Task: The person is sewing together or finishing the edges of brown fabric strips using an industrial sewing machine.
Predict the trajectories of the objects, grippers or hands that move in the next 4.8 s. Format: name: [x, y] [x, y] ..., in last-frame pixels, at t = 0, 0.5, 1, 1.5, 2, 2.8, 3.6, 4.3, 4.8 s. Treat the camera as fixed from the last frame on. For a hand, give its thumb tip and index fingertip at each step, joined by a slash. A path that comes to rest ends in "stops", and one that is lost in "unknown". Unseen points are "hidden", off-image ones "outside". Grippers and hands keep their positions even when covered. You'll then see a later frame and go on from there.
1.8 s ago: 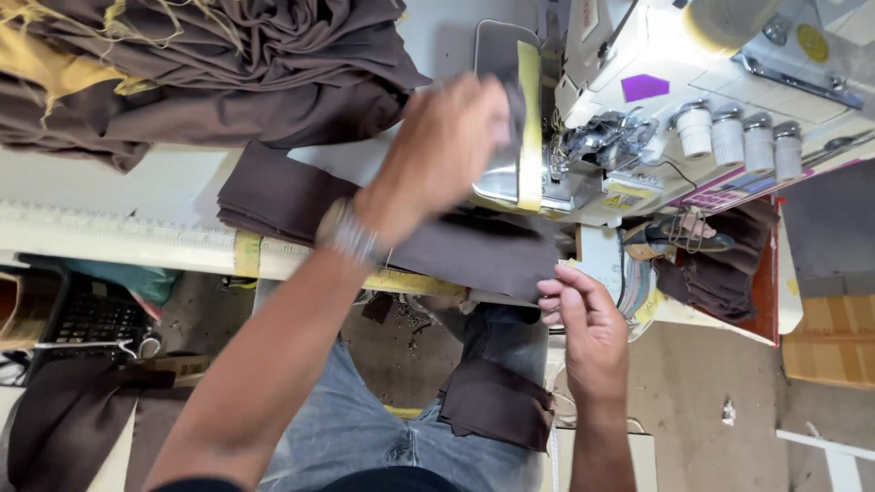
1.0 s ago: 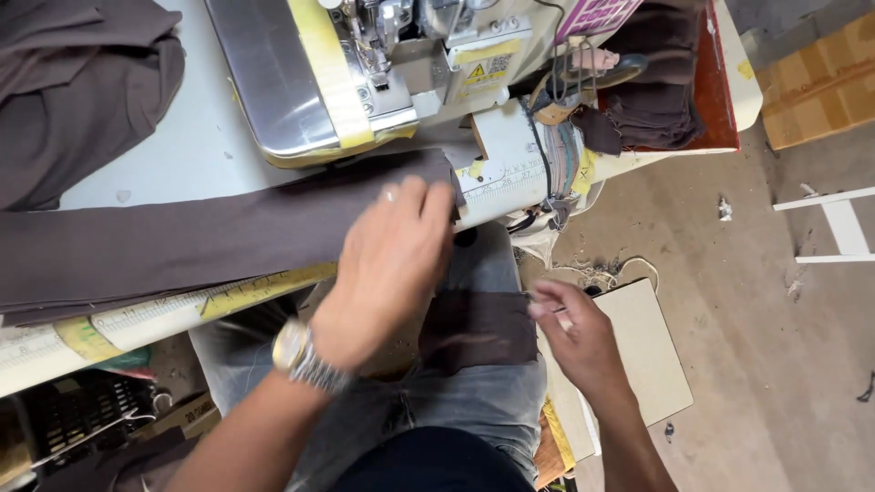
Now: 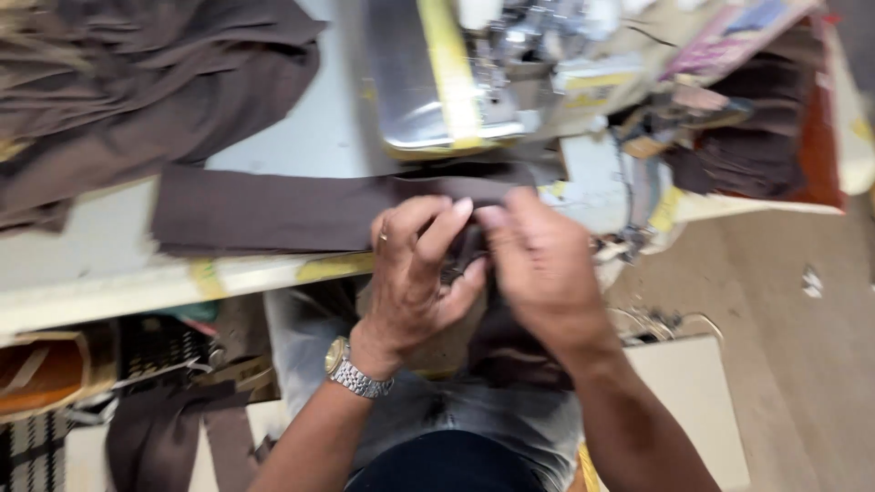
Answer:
brown fabric strip: [335, 213] [273, 240] [495, 312] [480, 311] [480, 289] [461, 111] [544, 289] [523, 353] [523, 353]
left hand: [447, 261]/[452, 202] [45, 234]/outside [492, 276]/[496, 283] [476, 272]/[474, 273] [460, 262]/[454, 246] [465, 58]/[452, 58] [499, 264]/[527, 258] [516, 207]/[514, 208] [474, 236]/[492, 195]
right hand: [503, 219]/[490, 218] [554, 220]/[555, 224] [506, 284]/[495, 288] [502, 312]/[479, 284] [505, 266]/[496, 261] [514, 143]/[498, 119] [525, 307]/[527, 250] [584, 310]/[589, 287] [526, 210]/[515, 228]

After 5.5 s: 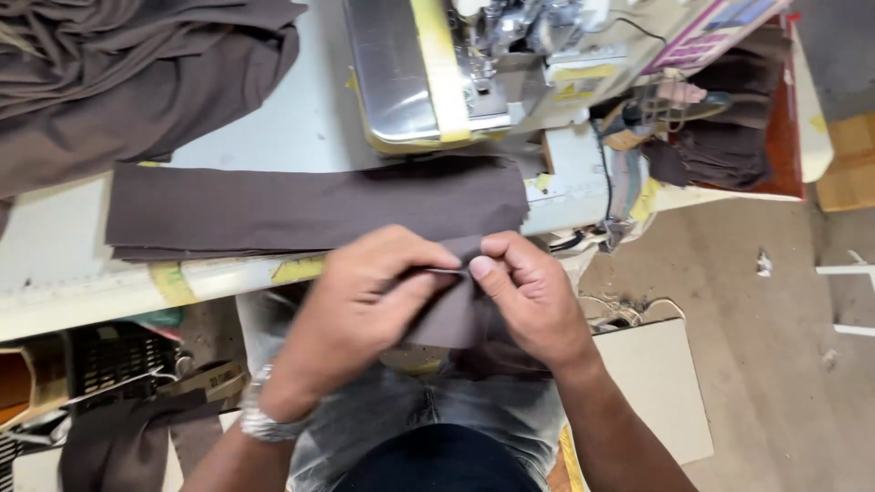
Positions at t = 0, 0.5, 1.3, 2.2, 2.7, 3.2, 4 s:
brown fabric strip: [448, 307] [465, 312] [457, 131] outside [508, 318] [509, 343] [509, 343]
left hand: [427, 269]/[443, 269] [473, 277]/[459, 274] [472, 85]/[461, 85] outside [479, 341]/[483, 295] [508, 223]/[502, 208] [496, 206]/[497, 206]
right hand: [480, 261]/[473, 260] [489, 282]/[470, 274] [494, 141]/[505, 132] [501, 159]/[512, 157] [550, 294]/[547, 297] [566, 304]/[569, 282] [560, 209]/[543, 198]

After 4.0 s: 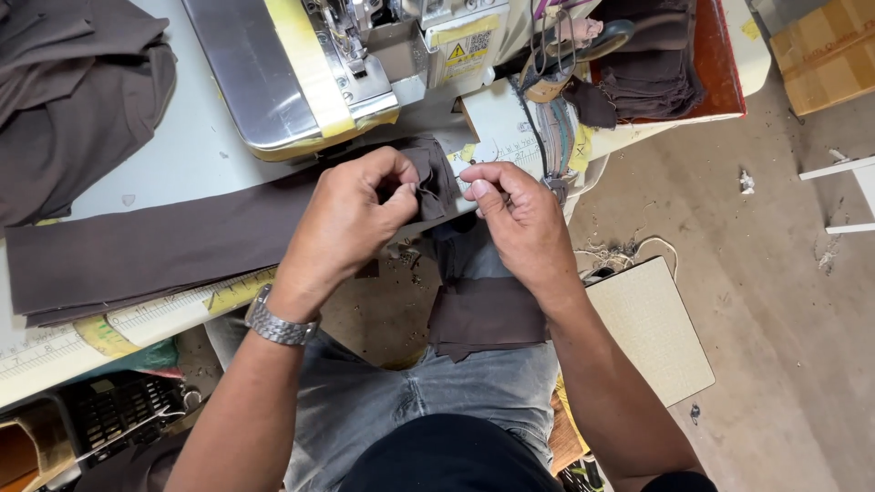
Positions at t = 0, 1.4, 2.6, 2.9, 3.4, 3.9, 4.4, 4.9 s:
brown fabric strip: [230, 238] [365, 266] [393, 290] [353, 154] [315, 97] outside [424, 308] [466, 318]
left hand: [412, 190]/[414, 190] [374, 262]/[367, 234] [358, 268]/[351, 257] [343, 118]/[343, 119] [311, 32]/[291, 47] outside [420, 309]/[426, 261] [428, 221]/[420, 207]
right hand: [477, 179]/[459, 172] [402, 240]/[396, 241] [404, 268]/[392, 265] [392, 143]/[399, 135] [371, 95]/[391, 108] [398, 128]/[414, 124] [449, 266]/[450, 267] [532, 273]/[539, 254]

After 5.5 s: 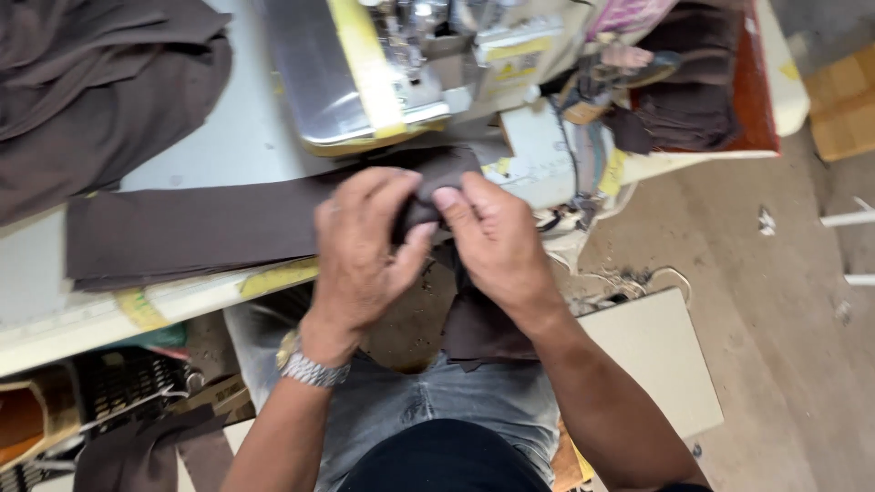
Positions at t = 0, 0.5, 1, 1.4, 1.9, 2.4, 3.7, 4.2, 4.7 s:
brown fabric strip: [271, 225] [186, 296] [444, 297] [439, 294] [415, 165] [382, 81] [505, 331] stops
left hand: [403, 225]/[405, 179] [7, 301]/outside [443, 259]/[438, 268] [434, 262]/[430, 241] [413, 130]/[405, 123] [385, 30]/[362, 36] [440, 319]/[440, 308] [462, 186]/[465, 187] [434, 196]/[445, 181]
right hand: [456, 196]/[446, 206] [466, 213]/[467, 219] [456, 263]/[441, 253] [456, 275]/[430, 264] [448, 146]/[456, 135] [439, 95]/[460, 110] [583, 330]/[593, 311] [532, 228]/[523, 213] [474, 183]/[468, 173]

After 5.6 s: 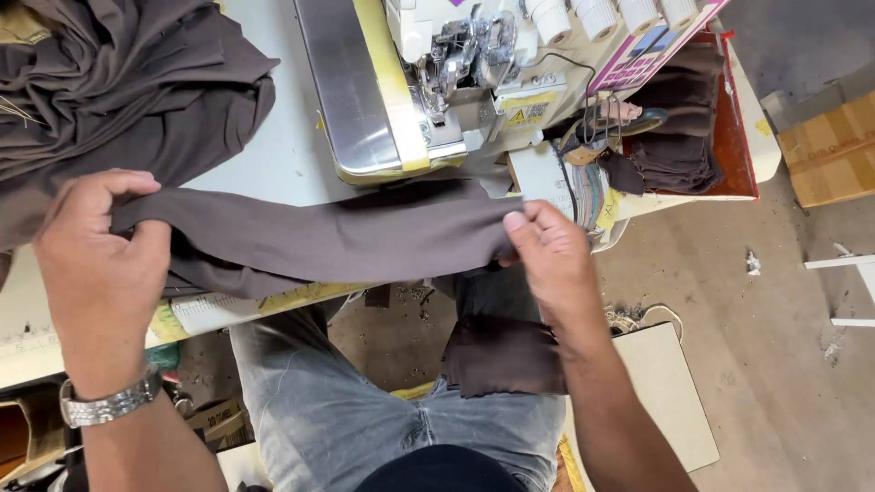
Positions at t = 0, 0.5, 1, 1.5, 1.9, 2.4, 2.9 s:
brown fabric strip: [321, 239] [282, 315] [453, 299] [442, 301] [435, 298] [443, 155] [392, 79]
left hand: [134, 221]/[148, 183] [203, 314]/[226, 324] [452, 356]/[466, 368] [444, 297]/[431, 305] [442, 294]/[430, 288] [436, 130]/[422, 127] [379, 39]/[366, 44]
right hand: [510, 216]/[503, 227] [477, 244]/[480, 255] [470, 287]/[463, 288] [457, 301]/[444, 297] [450, 300]/[436, 297] [463, 160]/[473, 150] [453, 134]/[469, 150]

